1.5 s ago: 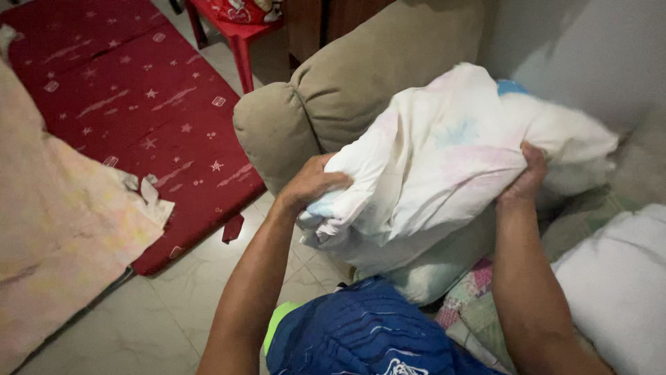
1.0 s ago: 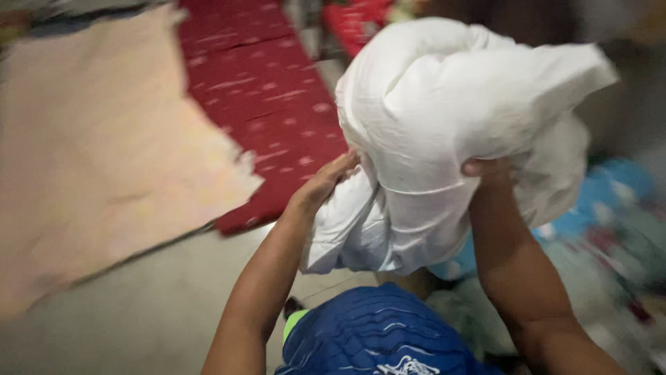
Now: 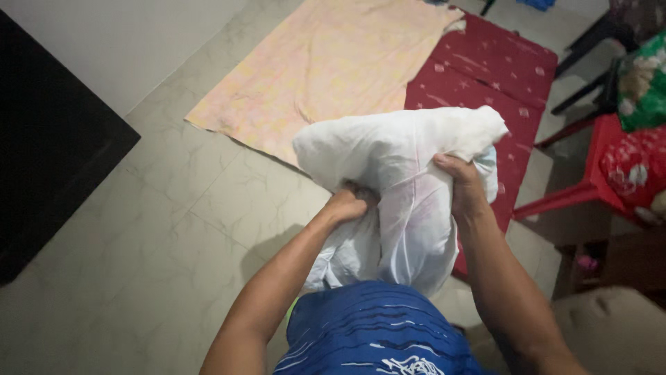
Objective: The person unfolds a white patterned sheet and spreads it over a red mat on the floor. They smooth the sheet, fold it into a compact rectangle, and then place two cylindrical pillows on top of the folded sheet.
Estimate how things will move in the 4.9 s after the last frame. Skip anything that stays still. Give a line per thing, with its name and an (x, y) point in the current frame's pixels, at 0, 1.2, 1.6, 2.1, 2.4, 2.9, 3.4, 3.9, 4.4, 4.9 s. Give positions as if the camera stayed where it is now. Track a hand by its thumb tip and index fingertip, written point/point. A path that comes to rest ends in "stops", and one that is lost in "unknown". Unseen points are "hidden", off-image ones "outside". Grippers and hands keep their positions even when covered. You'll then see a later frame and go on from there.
white patterned sheet: (401, 187) (415, 83) (402, 75) (414, 79) (435, 63) (464, 88) (447, 154) (477, 106) (444, 106) (436, 80)
left hand: (375, 199)/(367, 190) (394, 65)/(404, 39) (402, 28)/(413, 12) outside outside (472, 52)/(470, 33) (451, 149)/(452, 132) (489, 50)/(488, 55) (430, 44)/(429, 48) (462, 99)/(479, 69)
right hand: (440, 160)/(429, 142) (469, 37)/(446, 43) (460, 105)/(478, 97) (451, 139)/(461, 132) (483, 127)/(479, 128) (514, 108)/(501, 109) (485, 148)/(484, 148) (570, 102)/(551, 95) (566, 110)/(554, 105) (517, 77)/(504, 72)

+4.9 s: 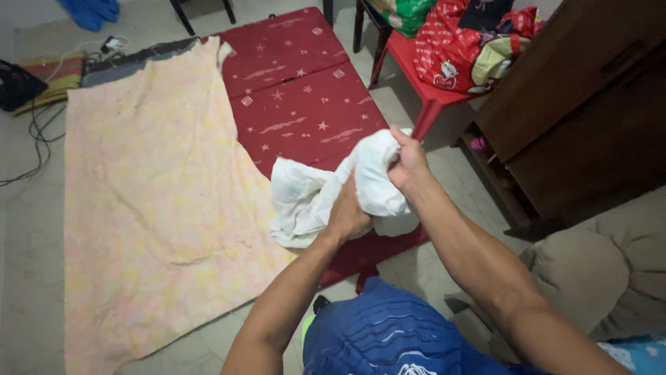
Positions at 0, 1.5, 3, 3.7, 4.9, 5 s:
white patterned sheet: (338, 193) (363, 194) (360, 192) (354, 205) (302, 157) (283, 152)
left hand: (383, 204)/(367, 161) (365, 163)/(370, 169) (319, 124)/(326, 137) (370, 167)/(372, 170) (280, 146)/(280, 137) (268, 143)/(269, 131)
right hand: (395, 127)/(381, 131) (395, 133)/(381, 133) (426, 170)/(427, 154) (367, 182)/(373, 141) (367, 175)/(375, 149) (356, 194)/(375, 162)

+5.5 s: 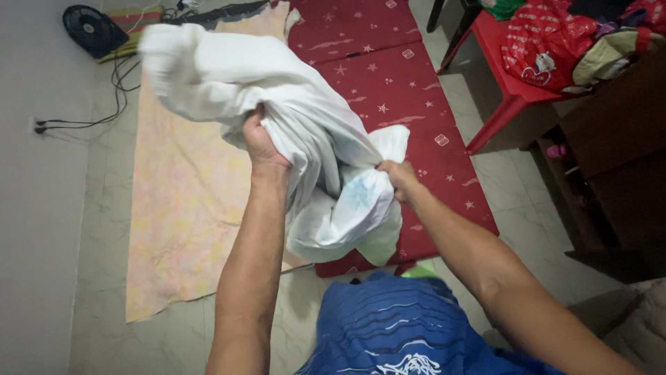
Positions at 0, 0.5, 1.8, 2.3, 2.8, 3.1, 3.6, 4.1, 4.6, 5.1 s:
white patterned sheet: (302, 135) (310, 69) outside outside outside outside outside outside outside outside
left hand: (263, 101)/(274, 83) (279, 29)/(299, 13) outside outside outside outside outside outside outside outside
right hand: (379, 168)/(376, 166) (361, 105)/(359, 91) outside outside outside outside outside outside outside outside

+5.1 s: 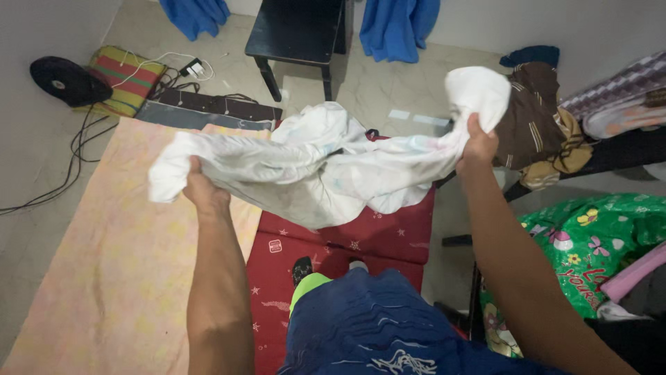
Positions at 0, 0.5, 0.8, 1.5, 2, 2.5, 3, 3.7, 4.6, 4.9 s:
white patterned sheet: (333, 167) (325, 170) (310, 169) (296, 171) (327, 172) (324, 163) (299, 150) (338, 175) (298, 161) (274, 164)
left hand: (192, 156)/(194, 142) (231, 150)/(225, 143) (225, 145)/(242, 145) (165, 205)/(174, 191) (301, 183)/(320, 183) (276, 130)/(292, 122) (200, 110)/(217, 99) (322, 150)/(347, 161) (216, 149)/(233, 138) (152, 154)/(172, 137)
right hand: (471, 113)/(471, 108) (429, 133)/(433, 127) (347, 172)/(364, 153) (303, 186)/(308, 186) (288, 209)/(283, 207) (353, 195)/(372, 163) (397, 142)/(398, 135) (331, 165)/(329, 152) (361, 180)/(354, 194) (369, 177)/(359, 175)

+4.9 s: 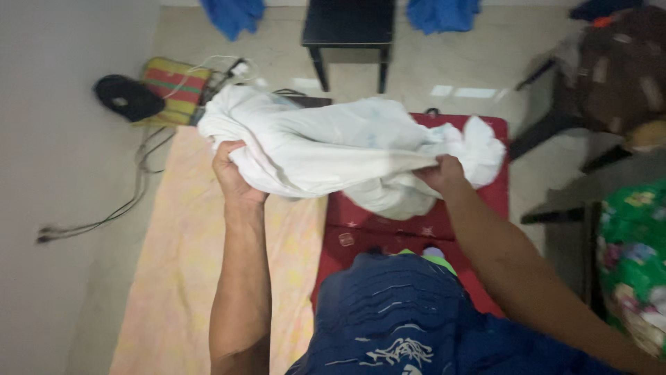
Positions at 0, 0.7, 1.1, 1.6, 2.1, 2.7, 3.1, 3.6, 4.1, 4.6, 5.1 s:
white patterned sheet: (343, 148) (408, 164) (414, 169) (375, 175) (380, 155) (410, 179) (404, 179) (411, 164) (409, 187) (395, 185) (391, 210)
left hand: (241, 144)/(256, 126) (352, 155)/(362, 151) (382, 169)/(403, 174) (335, 175)/(345, 152) (311, 161)/(308, 154) (428, 224)/(417, 197) (390, 189)/(384, 183) (295, 175)/(299, 165) (313, 195)/(324, 192) (332, 226)/(339, 225) (328, 243)/(337, 241)
right hand: (437, 156)/(425, 155) (474, 167)/(465, 158) (395, 194)/(388, 182) (412, 190)/(420, 167) (478, 113)/(456, 109) (441, 201)/(418, 201) (442, 185)/(422, 179) (558, 185)/(540, 170) (517, 218)/(502, 207) (454, 246)/(441, 244) (463, 269)/(452, 264)

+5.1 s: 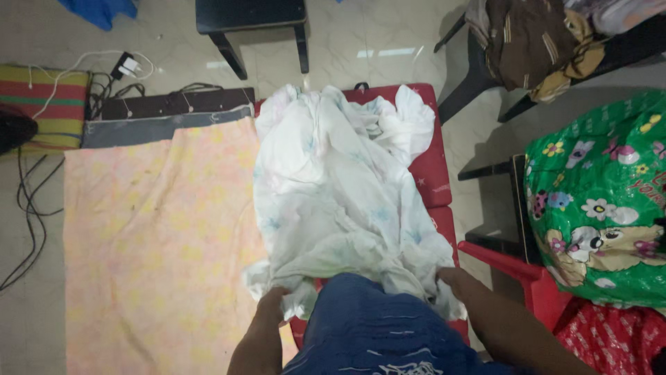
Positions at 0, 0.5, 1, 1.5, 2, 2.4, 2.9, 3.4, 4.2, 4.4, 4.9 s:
white patterned sheet: (343, 198) (361, 103) (385, 176) (381, 326) outside outside outside outside outside outside outside
left hand: (290, 250)/(299, 244) (180, 155)/(183, 132) (177, 313)/(174, 289) outside outside outside outside outside outside outside outside
right hand: (423, 235)/(412, 234) (473, 127)/(467, 117) (570, 208)/(567, 194) (548, 326)/(548, 310) outside outside outside outside outside outside outside

